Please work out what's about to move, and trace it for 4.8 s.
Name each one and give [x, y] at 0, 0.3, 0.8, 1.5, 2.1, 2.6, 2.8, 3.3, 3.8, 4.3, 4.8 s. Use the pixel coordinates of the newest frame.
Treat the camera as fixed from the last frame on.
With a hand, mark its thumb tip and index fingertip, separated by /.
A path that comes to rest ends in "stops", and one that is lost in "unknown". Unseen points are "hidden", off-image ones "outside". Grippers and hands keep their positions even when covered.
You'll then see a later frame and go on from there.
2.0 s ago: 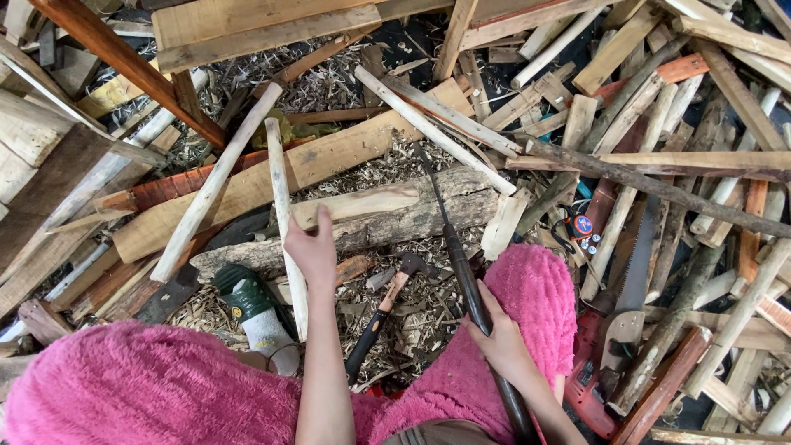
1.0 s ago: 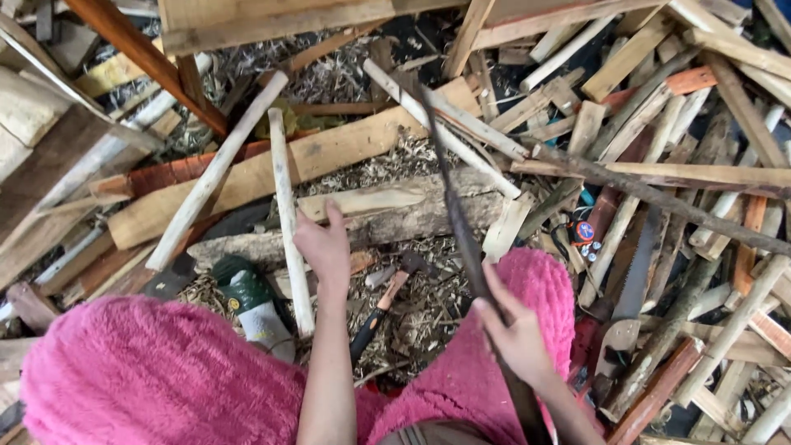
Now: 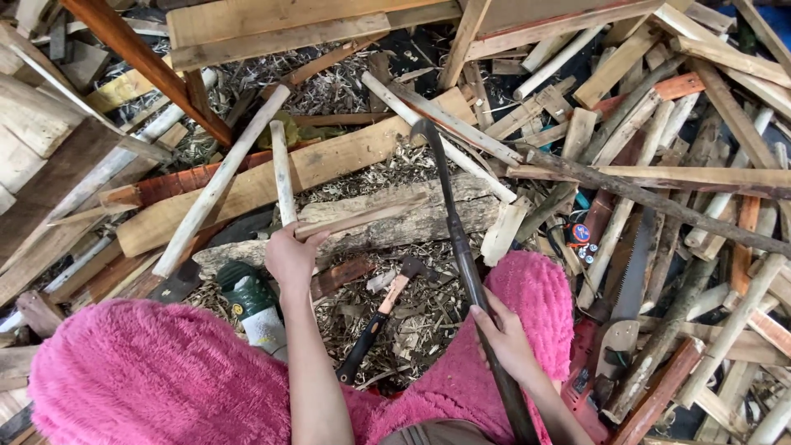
long-handled dark billhook: [465, 260] [455, 273] [463, 272] [477, 268] [503, 218] [461, 258] [487, 241] [454, 279] [452, 281] [452, 281] [464, 276]
short flat pale wood slat: [356, 220] [354, 223] [359, 222] [358, 222] [357, 220] [361, 219] [359, 210] [351, 218] [382, 231] [392, 222] [336, 222]
left hand: [328, 234]/[308, 228] [316, 239]/[297, 238] [323, 239]/[299, 236] [321, 240]/[300, 237] [323, 238]/[299, 237] [321, 237]/[303, 229] [326, 221]/[319, 230] [278, 204]/[287, 207] [311, 199]/[318, 201] [362, 208]/[340, 162] [316, 220]/[323, 225]
right hand: [473, 311]/[475, 281] [466, 324]/[471, 285] [471, 321]/[480, 276] [483, 306]/[498, 250] [508, 297]/[532, 240] [479, 311]/[489, 265] [495, 294]/[513, 244] [464, 309]/[473, 294] [475, 294]/[466, 271] [462, 301]/[453, 304] [463, 313]/[486, 274]

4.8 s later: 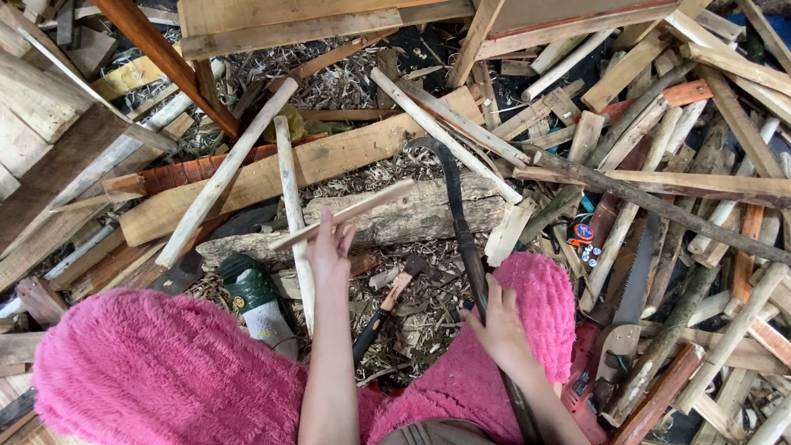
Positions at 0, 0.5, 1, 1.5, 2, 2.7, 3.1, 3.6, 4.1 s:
long-handled dark billhook: [475, 272] [475, 279] [465, 267] [482, 239] [463, 261] [467, 270] [493, 273] [481, 249] [464, 267]
short flat pale wood slat: [342, 215] [357, 221] [361, 222] [364, 217] [368, 219] [365, 215] [368, 217] [363, 221] [363, 222]
left hand: [322, 212]/[329, 218] [349, 213]/[341, 230] [354, 215]/[358, 225] [355, 209]/[360, 224] [360, 211]/[362, 232] [363, 206]/[358, 216] [367, 205]/[358, 232] [355, 213]/[362, 231] [352, 213]/[356, 229]
right hand: [467, 310]/[491, 271] [479, 312]/[473, 273] [478, 330]/[484, 271] [496, 322]/[514, 272] [481, 330]/[489, 285] [474, 330]/[482, 288] [490, 317]/[504, 279] [482, 323]/[499, 273] [473, 322]/[478, 283]

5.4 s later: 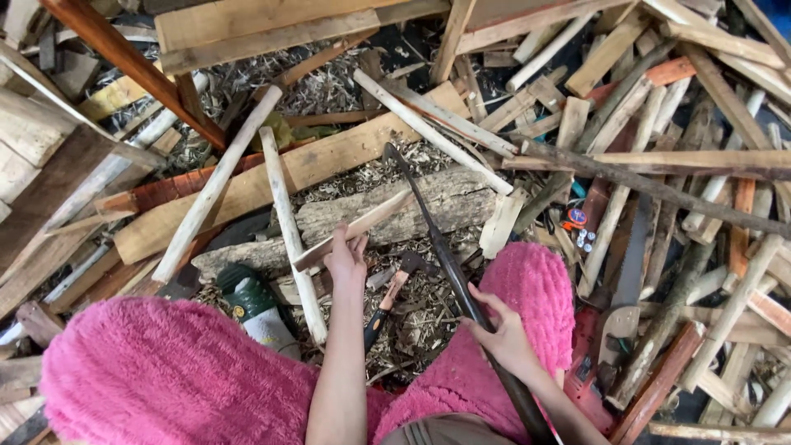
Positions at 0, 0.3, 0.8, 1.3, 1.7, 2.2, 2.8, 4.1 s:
long-handled dark billhook: [451, 269] [467, 254] [447, 270] [468, 268] [448, 277] [443, 271] [443, 271] [459, 269]
short flat pale wood slat: [353, 229] [356, 232] [356, 227] [356, 228] [356, 225] [368, 236] [373, 239] [349, 228]
left hand: [344, 226]/[345, 231] [340, 233]/[347, 231] [343, 230]/[347, 231] [342, 229]/[348, 226] [339, 231]/[336, 233] [295, 212]/[326, 207] [303, 208]/[334, 201] [334, 223]/[329, 214]
right hand: [466, 327]/[470, 286] [477, 316]/[485, 263] [465, 325]/[470, 284] [477, 307]/[487, 265] [461, 313]/[465, 287] [449, 296]/[438, 271] [451, 288]/[450, 308] [466, 313]/[473, 264]

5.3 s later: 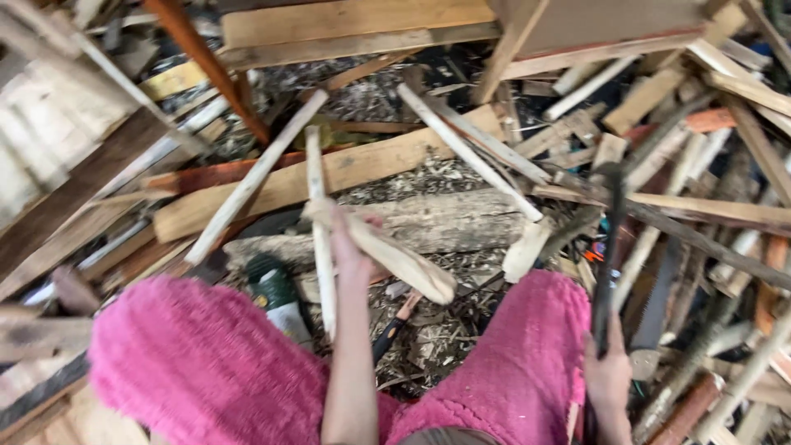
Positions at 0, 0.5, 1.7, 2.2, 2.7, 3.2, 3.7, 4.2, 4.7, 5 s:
long-handled dark billhook: [603, 297] [645, 339] [626, 239] [626, 239] [626, 239] [626, 239] hidden hidden hidden hidden
short flat pale wood slat: [383, 251] [410, 262] [430, 248] [468, 249] [480, 234] [448, 200] [3, 222] [19, 353] [18, 323] outside
peeled white stick: [320, 235] [320, 235] [320, 235] [357, 223] [421, 180] [399, 191] stops
weathered grey-brown plank: [43, 334] [43, 334] [43, 334] [43, 334] [43, 334] [43, 334] [43, 334] [43, 334] [0, 325] [24, 344]
left hand: [330, 201]/[352, 204] [361, 198]/[398, 197] [400, 186]/[418, 196] [378, 249]/[373, 259] [416, 217]/[427, 224] [441, 189]/[436, 177] [0, 240]/outside [13, 358]/[30, 345] [34, 337]/[51, 316] [15, 322]/[19, 331]
right hand: [589, 340]/[615, 312] [624, 361]/[621, 361] [439, 293]/[442, 268] [454, 257]/[450, 255] [467, 237]/[468, 245] [456, 233]/[463, 211] [473, 258]/[478, 241] [483, 284]/[482, 270] [480, 288]/[474, 275] [475, 290]/[473, 275]

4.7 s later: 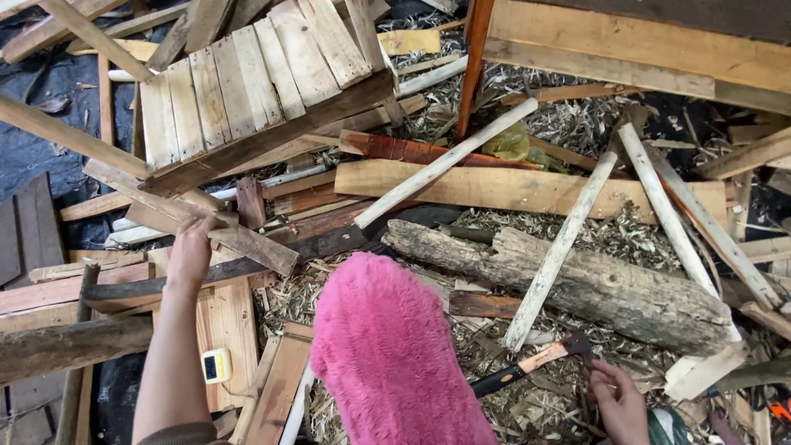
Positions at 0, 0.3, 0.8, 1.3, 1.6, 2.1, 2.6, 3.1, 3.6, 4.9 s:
short flat pale wood slat: [198, 215] [188, 198] [178, 202] [191, 205] [214, 204] [203, 202] [193, 213] [192, 196] [187, 191] [167, 191]
weathered grey-brown plank: [189, 215] [196, 234] [199, 246] stops
left hand: [203, 231]/[218, 218] [195, 211]/[195, 219] [158, 207]/[167, 197] [188, 206]/[200, 195] [215, 213]/[224, 206] [207, 191]/[224, 209] [177, 213]/[187, 215] [174, 199]/[180, 196] [163, 195]/[154, 182] [141, 202]/[130, 192]
right hand: [597, 386]/[594, 367] [590, 385]/[594, 366] [593, 392]/[596, 369] [592, 397]/[595, 379] [582, 394]/[589, 375] [574, 400]/[581, 380] [567, 393]/[578, 375] [585, 412]/[593, 386] [584, 418]/[591, 393] [591, 420]/[599, 395]

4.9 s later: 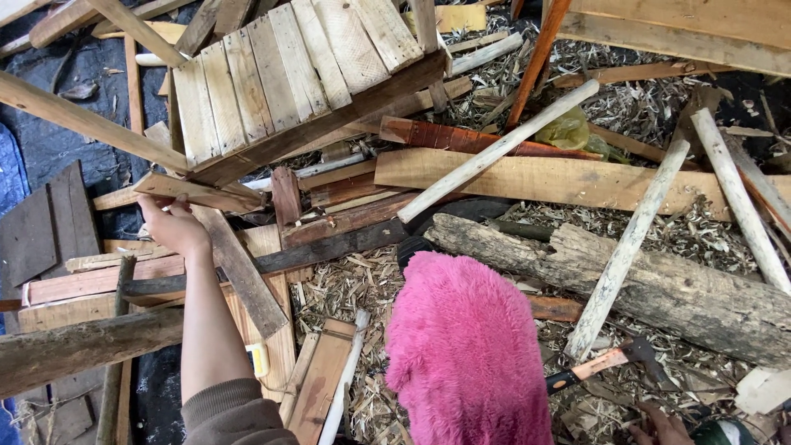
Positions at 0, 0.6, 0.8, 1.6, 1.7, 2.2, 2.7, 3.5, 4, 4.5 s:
short flat pale wood slat: [198, 193] [192, 175] [213, 126] [723, 342] [697, 332] [609, 312] [607, 295] [588, 297] [597, 305] [598, 311]
peeled white stick: [628, 250] [628, 250] [628, 250] [628, 250] [628, 250] [628, 250] [609, 254] [614, 257] [633, 265] [655, 268]
left hand: [172, 204]/[161, 194] [167, 177]/[151, 186] [187, 134]/[164, 140] [776, 312]/[737, 286] [748, 302]/[715, 281] [526, 283]/[516, 294] [578, 298]/[574, 313] [586, 313]/[567, 303] [614, 345]/[590, 304] [633, 352]/[612, 316]
right hand: [631, 427]/[639, 401] [625, 416]/[636, 392] [618, 367]/[624, 346] [719, 371]/[721, 353] [690, 359]/[688, 345] [630, 319]/[624, 313] [620, 305]/[619, 298] [598, 305]/[600, 303] [600, 310]/[601, 306] [606, 311]/[606, 308]

